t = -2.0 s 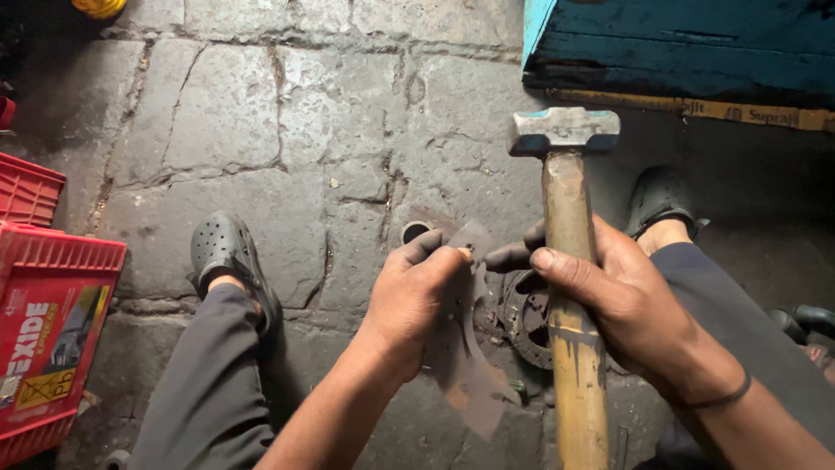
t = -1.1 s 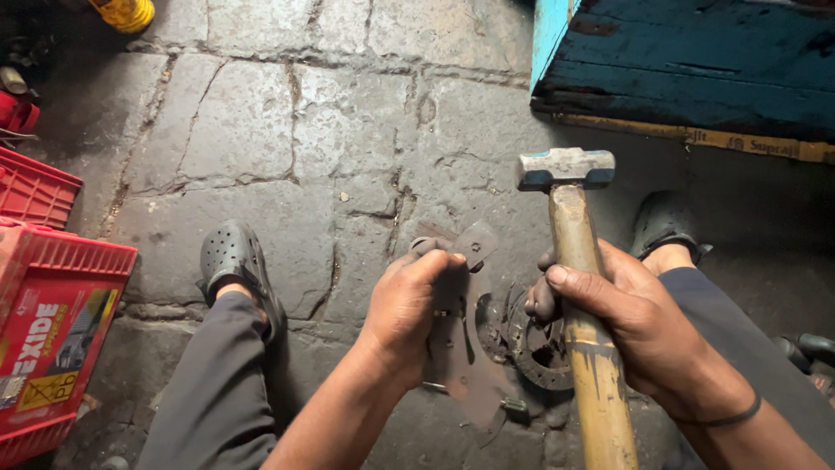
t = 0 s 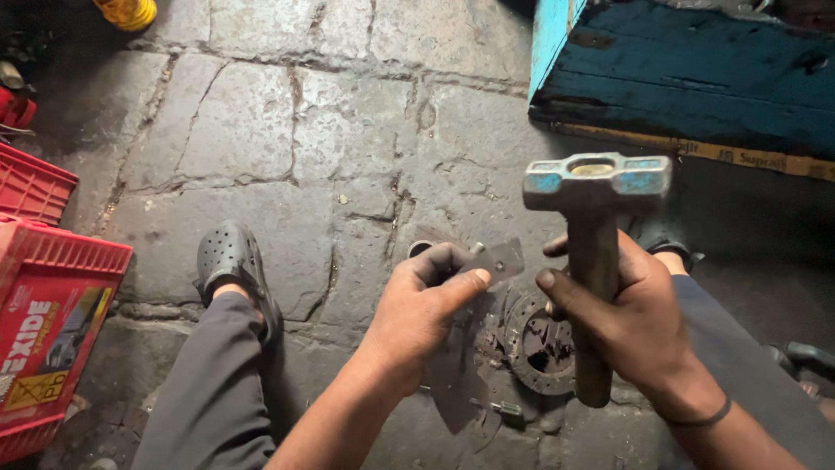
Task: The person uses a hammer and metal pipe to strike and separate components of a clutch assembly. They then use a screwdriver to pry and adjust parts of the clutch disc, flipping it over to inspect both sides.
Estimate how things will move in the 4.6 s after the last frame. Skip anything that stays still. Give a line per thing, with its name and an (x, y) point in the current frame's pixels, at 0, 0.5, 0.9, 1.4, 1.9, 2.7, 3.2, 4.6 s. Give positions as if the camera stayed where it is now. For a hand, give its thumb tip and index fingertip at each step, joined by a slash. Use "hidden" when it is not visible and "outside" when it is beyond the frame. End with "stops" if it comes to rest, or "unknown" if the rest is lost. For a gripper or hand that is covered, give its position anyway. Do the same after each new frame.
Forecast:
wooden-handled hammer: (594, 255) (595, 248) (622, 250) (566, 267) (561, 242) (576, 235) (526, 305) (461, 277)
curved flat metal clutch segment: (457, 333) (486, 290) (494, 253) (483, 277) (435, 206) (439, 208) (409, 274) (423, 283)
slim metal punch: (475, 251) (448, 239) (389, 229) (404, 239) (417, 249) (398, 237) (383, 277) (400, 280)
left hand: (482, 275)/(481, 276) (458, 241)/(474, 260) (407, 257)/(388, 201) (459, 249)/(468, 286) (428, 230)/(436, 229) (424, 221)/(438, 227) (400, 270)/(397, 274) (411, 271)/(406, 276)
right hand: (544, 281)/(552, 255) (548, 265)/(550, 273) (596, 235)/(587, 228) (517, 303)/(520, 287) (518, 281)/(526, 257) (551, 240)/(554, 229) (502, 286)/(506, 289) (451, 279)/(464, 270)

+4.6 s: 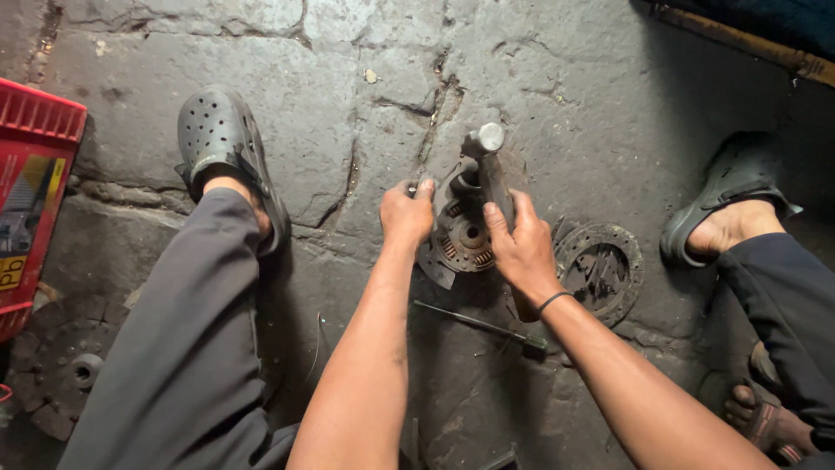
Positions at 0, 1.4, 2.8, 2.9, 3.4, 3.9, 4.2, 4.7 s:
wooden-handled hammer: (500, 202) (512, 204) (500, 209) (503, 207) (497, 211) (499, 208) (530, 177) (520, 226)
right hand: (489, 205)/(504, 192) (502, 206)/(515, 196) (486, 203)/(509, 212) (492, 204)/(512, 211) (485, 208)/(510, 211) (487, 205)/(514, 210) (517, 187)/(527, 183) (508, 214)/(522, 220)

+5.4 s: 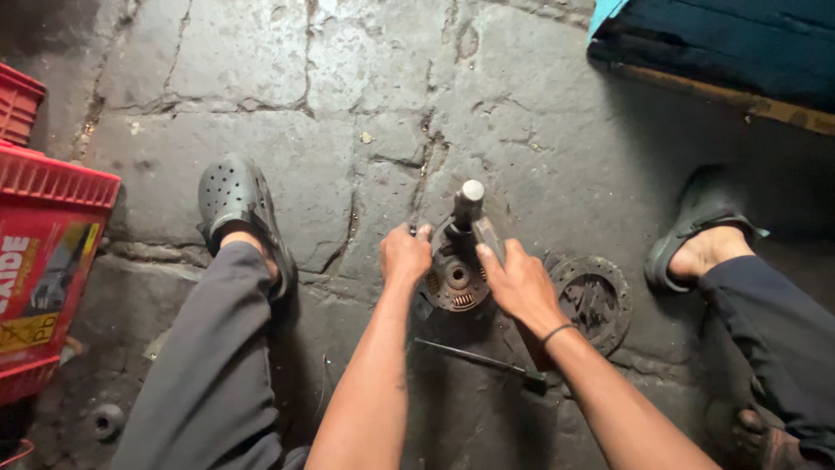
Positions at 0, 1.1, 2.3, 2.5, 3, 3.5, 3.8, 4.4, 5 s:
wooden-handled hammer: (493, 251) (492, 239) (491, 261) (488, 260) (484, 252) (487, 238) (481, 266) (491, 237) (494, 239)
curved flat metal clutch segment: (437, 235) (423, 219) stops
slim metal punch: (412, 231) hidden (401, 265) (401, 265) hidden hidden hidden hidden hidden
left hand: (426, 229)/(415, 233) (423, 220)/(429, 217) (392, 219)/(404, 221) (394, 221)/(406, 224) (402, 223)/(399, 230) (403, 220)/(399, 225) (404, 221)/(401, 222) stops
right hand: (482, 248)/(506, 259) (463, 249)/(476, 237) (470, 271)/(492, 257) (467, 269)/(491, 260) (464, 262)/(487, 255) (466, 249)/(489, 235) (462, 263)/(492, 256) (474, 253)/(490, 239) (476, 250)/(499, 248)

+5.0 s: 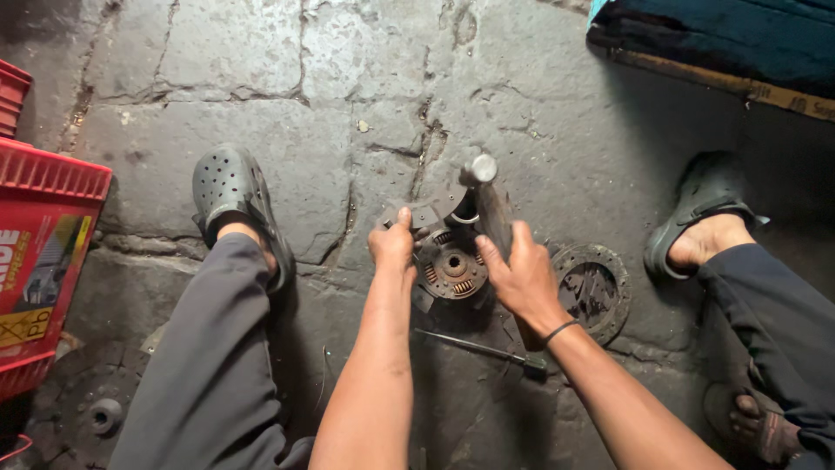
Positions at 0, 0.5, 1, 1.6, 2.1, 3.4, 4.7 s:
wooden-handled hammer: (498, 228) (492, 246) (516, 264) (515, 267) (515, 263) (506, 212) (510, 211)
curved flat metal clutch segment: (427, 213) (426, 211) (434, 198) (407, 198) (422, 205) (426, 209) (430, 211)
left hand: (406, 211)/(404, 210) (409, 208)/(406, 218) (398, 202)/(407, 207) (409, 207)/(394, 214) (416, 219)/(413, 219) stops
right hand: (481, 239)/(503, 237) (475, 249)/(498, 242) (500, 257)/(512, 260) (499, 260)/(509, 266) (500, 259)/(508, 262) (497, 226)/(507, 219) (498, 223)/(507, 216)

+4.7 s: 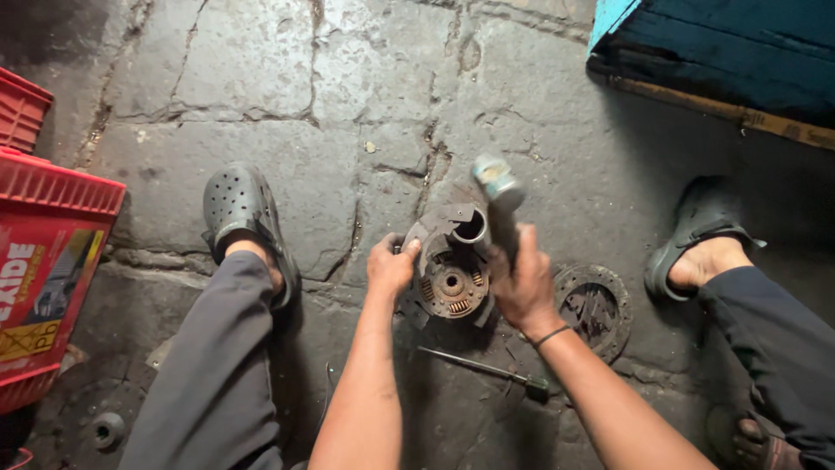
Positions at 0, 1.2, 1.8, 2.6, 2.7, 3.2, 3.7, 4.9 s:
wooden-handled hammer: (505, 232) (493, 264) (483, 248) (490, 252) (488, 237) (479, 254) (473, 236) (702, 324)
curved flat metal clutch segment: (428, 231) (444, 231) (443, 235) (440, 231) (441, 229) (438, 231) (441, 231) (481, 218)
left hand: (414, 242)/(402, 239) (432, 229)/(424, 225) (435, 229)/(426, 225) (430, 226)/(422, 223) (431, 225)/(422, 223) (431, 223)/(422, 220) (431, 220)/(423, 217) (455, 211)/(459, 226)
right hand: (493, 244)/(502, 238) (482, 259)/(492, 265) (471, 247)/(496, 254) (479, 247)/(493, 251) (480, 242)/(491, 238) (468, 253)/(489, 261) (466, 238)/(486, 240) (667, 321)/(663, 330)

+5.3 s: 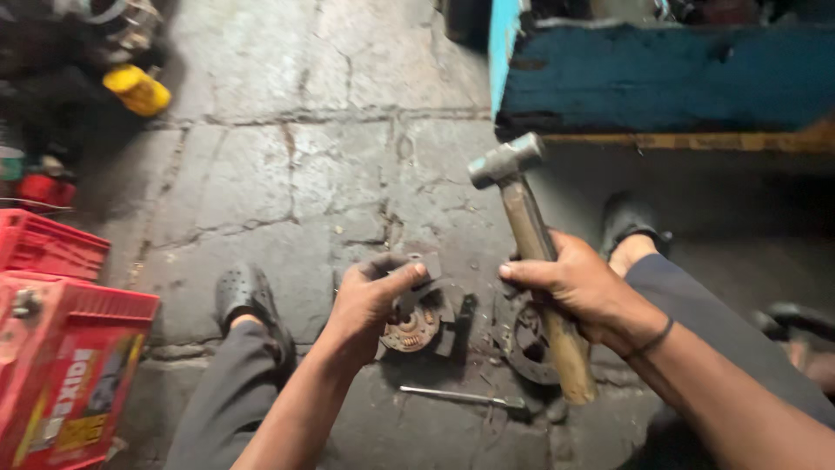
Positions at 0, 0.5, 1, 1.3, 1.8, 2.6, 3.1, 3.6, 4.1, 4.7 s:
wooden-handled hammer: (536, 248) (543, 234) (546, 232) (546, 225) (544, 224) (526, 228) (529, 222) (515, 228) (579, 186) (538, 220)
curved flat metal clutch segment: (417, 268) (475, 261) (482, 279) (478, 279) (467, 265) (451, 252) (401, 218) (398, 227) (418, 231) (444, 244)
slim metal punch: hidden hidden hidden hidden hidden hidden (379, 286) (387, 294) (384, 308) hidden
left hand: (419, 268)/(422, 269) (434, 265)/(434, 272) (446, 300)/(447, 305) (457, 322)/(458, 321) (442, 273)/(445, 280) (412, 251)/(419, 259) (384, 242)/(389, 242) (391, 249)/(391, 228) (401, 237)/(412, 238) (414, 241)/(411, 260)
right hand: (504, 268)/(510, 260) (513, 259)/(523, 249) (520, 266)/(530, 252) (518, 260)/(530, 247) (513, 251)/(522, 238) (498, 253)/(506, 239) (502, 232)/(503, 227) (486, 241)/(491, 233) (536, 203)/(539, 168) (503, 229)/(505, 223)

